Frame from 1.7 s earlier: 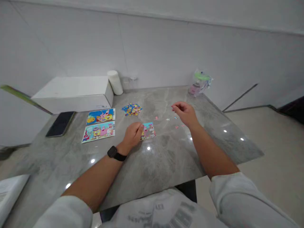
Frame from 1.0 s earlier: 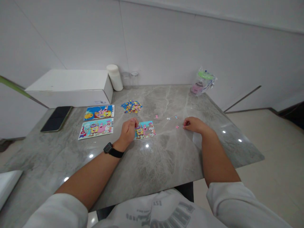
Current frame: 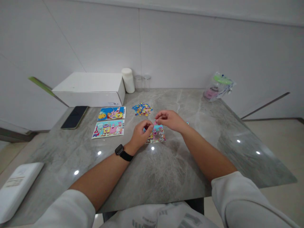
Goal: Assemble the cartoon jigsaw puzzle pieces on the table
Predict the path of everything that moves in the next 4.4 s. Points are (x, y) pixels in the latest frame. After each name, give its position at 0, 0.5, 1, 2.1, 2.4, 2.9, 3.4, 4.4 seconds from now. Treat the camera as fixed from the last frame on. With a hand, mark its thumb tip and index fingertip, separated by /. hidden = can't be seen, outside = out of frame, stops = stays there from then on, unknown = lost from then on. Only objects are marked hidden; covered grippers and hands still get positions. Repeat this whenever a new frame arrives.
light blue puzzle piece: (156, 121) (155, 123) (156, 124) (157, 128) (158, 128) (158, 128) (159, 129) (159, 130)
left hand: (153, 125)/(152, 128) (153, 126)/(152, 130) (155, 126)/(153, 130) (154, 132)/(155, 130) (154, 133)/(155, 131) (154, 133)/(155, 131) (155, 133)/(156, 132) (155, 134)/(158, 133)
right hand: (155, 123)/(156, 120) (156, 124)/(155, 122) (155, 125)/(155, 124) (160, 132)/(158, 132) (159, 131)/(158, 131) (159, 131)/(157, 131) (161, 130)/(160, 130) (160, 131)/(160, 131)

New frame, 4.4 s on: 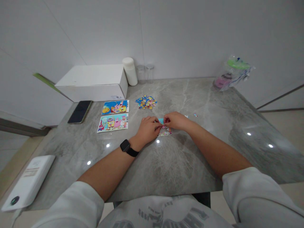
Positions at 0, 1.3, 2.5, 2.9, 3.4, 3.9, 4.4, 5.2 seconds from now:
left hand: (160, 127)/(163, 127) (162, 129)/(164, 128) (156, 125)/(157, 122) (158, 125)/(158, 122) (152, 116)/(154, 115) (157, 124)/(159, 120) (157, 124)/(160, 121) (153, 116)/(155, 114)
right hand: (165, 125)/(165, 125) (166, 125)/(165, 125) (167, 126)/(165, 126) (166, 125)/(165, 125) (167, 117)/(168, 119) (170, 126)/(165, 121) (169, 125)/(165, 120) (197, 96)/(198, 97)

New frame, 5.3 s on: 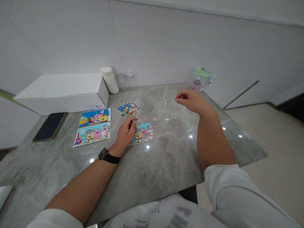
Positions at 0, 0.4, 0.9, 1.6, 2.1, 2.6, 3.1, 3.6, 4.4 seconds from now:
blue and white puzzle piece: (175, 117) (175, 117) (175, 117) (175, 117) (175, 117) (170, 115) (147, 116) (147, 116) (150, 118)
left hand: (135, 123)/(137, 120) (135, 123)/(138, 121) (135, 123)/(137, 121) (136, 124)/(138, 121) (136, 123)/(138, 121) (136, 124)/(138, 122) (137, 124)/(139, 123) (139, 127)/(141, 125) (142, 129)/(144, 129)
right hand: (175, 100)/(176, 101) (177, 104)/(177, 105) (175, 110)/(174, 108) (181, 115)/(179, 113) (177, 119)/(176, 117) (173, 116)/(171, 115) (147, 118)/(147, 116) (147, 117)/(148, 114) (151, 117)/(151, 117)

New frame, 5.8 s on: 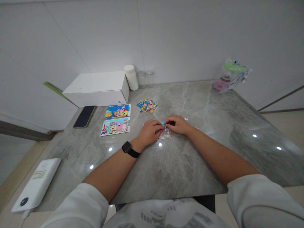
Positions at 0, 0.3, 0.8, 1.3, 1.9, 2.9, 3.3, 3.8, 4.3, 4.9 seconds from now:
pink puzzle piece: (196, 129) (196, 129) (196, 129) (196, 129) (196, 129) (196, 129) (196, 129) (196, 131) (172, 123) (159, 130)
left hand: (162, 131)/(165, 130) (162, 131)/(165, 131) (162, 131)/(166, 130) (161, 132)/(166, 130) (162, 131)/(166, 130) (150, 116)/(153, 114) (135, 119)/(137, 114) (140, 127)/(141, 123) (153, 128)/(153, 126) (156, 132)/(157, 131)
right hand: (167, 126)/(165, 126) (167, 125)/(165, 126) (165, 125)/(165, 125) (166, 125)/(165, 125) (168, 122)/(167, 123) (189, 102)/(187, 101) (196, 115)/(194, 115) (196, 131)/(197, 131) (171, 124)/(173, 123) (162, 131)/(161, 132)

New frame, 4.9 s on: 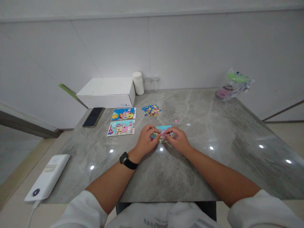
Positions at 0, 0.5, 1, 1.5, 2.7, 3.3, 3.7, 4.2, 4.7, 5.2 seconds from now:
left hand: (160, 135)/(160, 134) (159, 134)/(159, 135) (158, 132)/(159, 135) (163, 137)/(162, 132) (161, 140)/(163, 136) (162, 141)/(164, 137) (162, 138)/(162, 138) (163, 138)/(163, 139) (164, 142)/(168, 139) (165, 145)/(169, 143)

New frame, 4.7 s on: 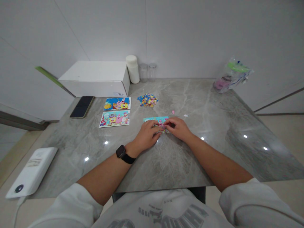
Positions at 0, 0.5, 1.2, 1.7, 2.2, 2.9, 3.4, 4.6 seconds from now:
pink and white puzzle piece: (173, 111) (173, 111) (173, 111) (173, 111) (173, 112) (177, 117) (177, 118) (159, 125)
left hand: (160, 133)/(165, 131) (162, 136)/(166, 134) (161, 137)/(166, 134) (161, 137)/(166, 134) (161, 133)/(166, 132) (155, 126)/(159, 123) (155, 126)/(159, 123) (159, 127)/(159, 128)
right hand: (166, 126)/(164, 126) (166, 127)/(164, 127) (166, 127)/(164, 127) (165, 127)/(164, 128) (178, 117)/(174, 112) (175, 119)/(176, 117) (176, 120)/(176, 118) (161, 129)/(158, 126)

